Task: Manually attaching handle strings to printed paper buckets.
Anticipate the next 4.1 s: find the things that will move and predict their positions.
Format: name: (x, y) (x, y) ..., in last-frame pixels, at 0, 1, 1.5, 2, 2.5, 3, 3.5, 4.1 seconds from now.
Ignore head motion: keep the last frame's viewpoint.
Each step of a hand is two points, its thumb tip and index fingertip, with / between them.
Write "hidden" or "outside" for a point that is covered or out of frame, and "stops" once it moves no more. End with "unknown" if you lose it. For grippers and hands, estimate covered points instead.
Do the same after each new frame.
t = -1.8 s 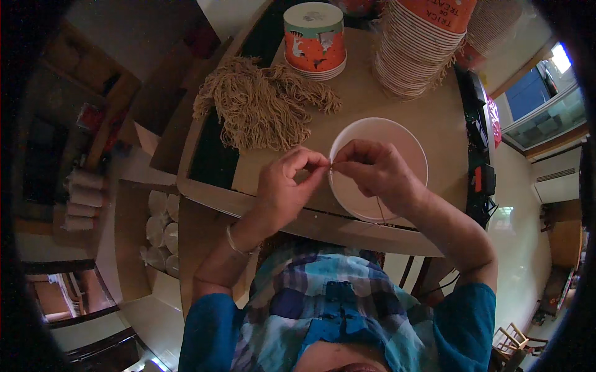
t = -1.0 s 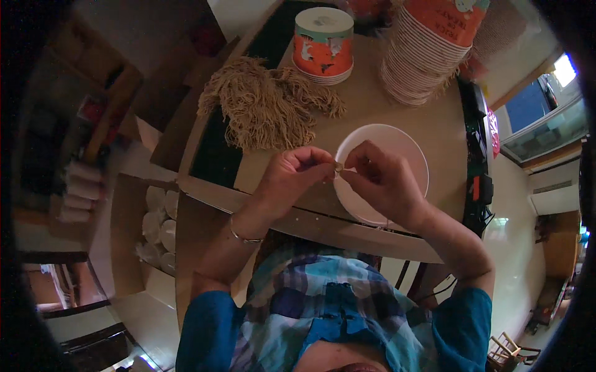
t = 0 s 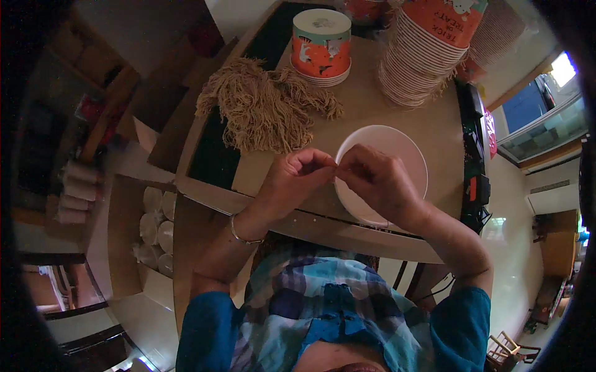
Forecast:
printed paper bucket with white interior: (381, 176) (380, 176) (379, 176) (379, 176) (378, 175) (379, 176) (383, 174) (361, 154)
tan twine handle string: (337, 168) (337, 168) (335, 169) (337, 169) (379, 214) (376, 212) (387, 162) (437, 149)
left hand: (332, 172)/(335, 166) (330, 171)/(334, 164) (322, 174)/(328, 160) (319, 178)/(323, 169) (338, 175)/(342, 163) (342, 177)/(343, 170) (342, 182)/(341, 176) (336, 199)/(341, 193)
right hand: (342, 176)/(346, 169) (343, 171)/(346, 167) (349, 171)/(350, 166) (346, 165)/(349, 162) (347, 166)/(352, 162) (355, 163)/(356, 154) (414, 139)/(413, 124) (471, 135)/(469, 135)

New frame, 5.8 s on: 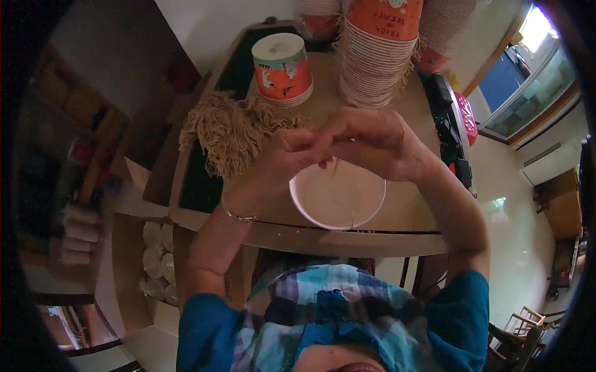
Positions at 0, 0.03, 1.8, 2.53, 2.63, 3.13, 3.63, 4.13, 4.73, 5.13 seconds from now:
printed paper bucket with white interior: (338, 187) (338, 187) (338, 187) (338, 187) (338, 187) (338, 187) (338, 187) (361, 174) stops
tan twine handle string: (335, 168) (337, 168) (331, 196) (348, 189) (346, 189) (338, 173) (338, 165) (332, 179) stops
left hand: (330, 150)/(338, 136) (329, 149)/(337, 135) (300, 138)/(303, 123) (316, 179)/(311, 155) (320, 169)/(319, 148) (340, 165)/(328, 168) (330, 162)/(325, 161) (303, 161)/(308, 162) (308, 168)/(313, 161) (310, 168)/(314, 161)
right hand: (327, 150)/(316, 152) (329, 150)/(318, 152) (336, 154)/(335, 160) (352, 164)/(351, 170) (351, 167)/(349, 173) (343, 173)/(337, 178) (341, 170)/(342, 172) (336, 172)/(333, 177) (331, 175)/(329, 179) (331, 174)/(329, 178)

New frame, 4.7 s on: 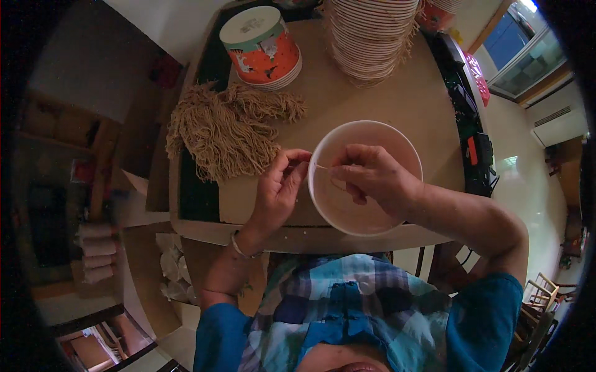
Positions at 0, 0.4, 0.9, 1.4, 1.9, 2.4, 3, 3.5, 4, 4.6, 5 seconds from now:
tan twine handle string: (331, 177) (331, 176) (329, 175) (326, 172) (328, 173) (327, 173) (327, 173) (326, 172) (329, 180) (321, 177) (306, 163)
left hand: (304, 165)/(309, 156) (306, 166)/(311, 156) (306, 167)/(310, 158) (307, 170)/(310, 161) (306, 170)/(308, 162) (306, 171)/(308, 161) (306, 172)/(307, 160) (305, 172)/(308, 161) (307, 173)/(309, 163) (307, 169)/(307, 164) (283, 156)/(286, 153)
right hand: (332, 173)/(331, 175) (332, 173)/(330, 176) (331, 173)/(328, 174) (327, 170)/(325, 172) (331, 172)/(328, 173) (330, 172)/(328, 175) (329, 169)/(327, 177) (327, 168)/(325, 175) (322, 168)/(321, 173) (319, 169)/(319, 173) (323, 173)/(322, 179)

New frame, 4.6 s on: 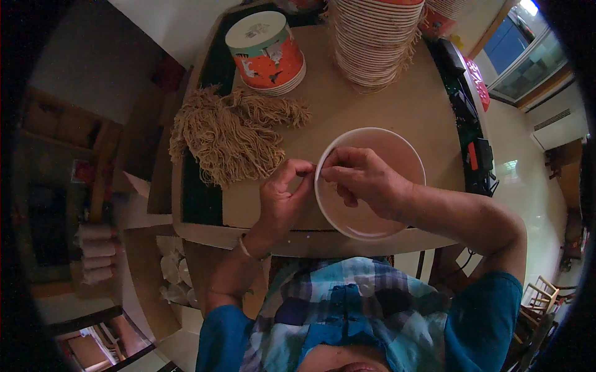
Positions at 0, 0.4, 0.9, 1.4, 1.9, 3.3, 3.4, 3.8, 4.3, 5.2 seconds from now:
printed paper bucket with white interior: (371, 183) (364, 182) (364, 185) (364, 174) (360, 149) (355, 173) (356, 174) (358, 173) (359, 173) (360, 178)
tan twine handle string: (326, 181) (312, 168) (316, 166) (323, 163) (371, 123) (378, 154) stops
left hand: (312, 174)/(312, 169) (289, 161)/(293, 158) (306, 159)/(309, 151) (326, 152)/(330, 141) (329, 151)/(331, 138) (308, 200)/(312, 199) (300, 193)/(306, 192) (308, 206)/(314, 206) (318, 215)/(320, 212) (309, 211)/(308, 206)
right hand: (324, 174)/(324, 178) (328, 178)/(327, 183) (323, 181)/(324, 183) (340, 189)/(320, 168) (335, 180)/(341, 176) (325, 190)/(326, 196) (326, 192)/(327, 197) (327, 196)/(328, 201) (329, 196)/(329, 198) (329, 207)/(333, 205)

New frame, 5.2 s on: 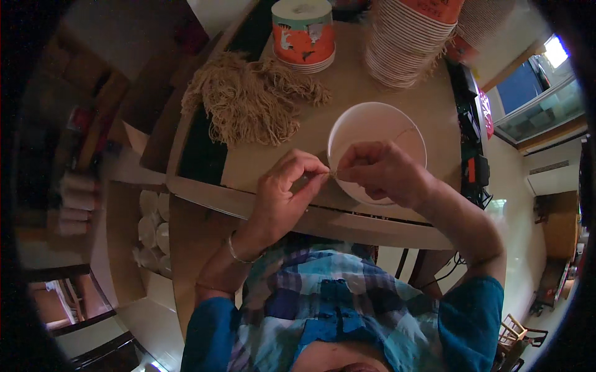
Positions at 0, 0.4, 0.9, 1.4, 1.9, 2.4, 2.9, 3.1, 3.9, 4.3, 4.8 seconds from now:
left hand: (321, 177)/(323, 170) (323, 171)/(325, 164) (324, 178)/(325, 169) (330, 179)/(331, 169) (329, 179)/(331, 169) (332, 180)/(333, 170) (332, 176)/(333, 172) (333, 177)/(333, 173) (334, 170)/(336, 166) (340, 176)/(340, 172) (341, 181)/(342, 175)
right hand: (343, 175)/(346, 175) (342, 175)/(346, 177) (345, 174)/(345, 175) (342, 175)/(342, 175) (348, 179)/(345, 176) (345, 181)/(349, 175) (348, 175)/(345, 167) (349, 172)/(347, 171) (356, 185)/(357, 174) (358, 191)/(354, 175) (360, 171)/(362, 175)

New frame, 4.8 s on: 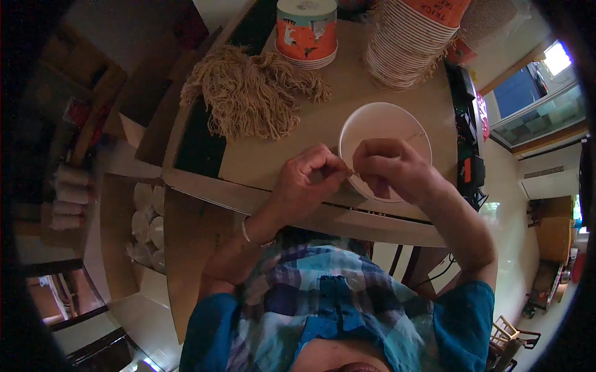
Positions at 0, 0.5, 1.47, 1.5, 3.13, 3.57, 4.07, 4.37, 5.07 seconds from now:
left hand: (342, 176)/(342, 170) (342, 170)/(343, 168) (339, 179)/(336, 166) (340, 180)/(337, 167) (344, 188)/(340, 171) (349, 182)/(349, 172) (341, 184)/(340, 179) (341, 186)/(339, 184) (347, 187)/(346, 181)
right hand: (361, 166)/(363, 171) (353, 179)/(356, 168) (363, 175)/(363, 174) (362, 175)/(363, 175) (363, 180)/(369, 177) (361, 183)/(367, 180) (364, 182)/(368, 178) (366, 179)/(370, 176) (365, 175)/(364, 172)

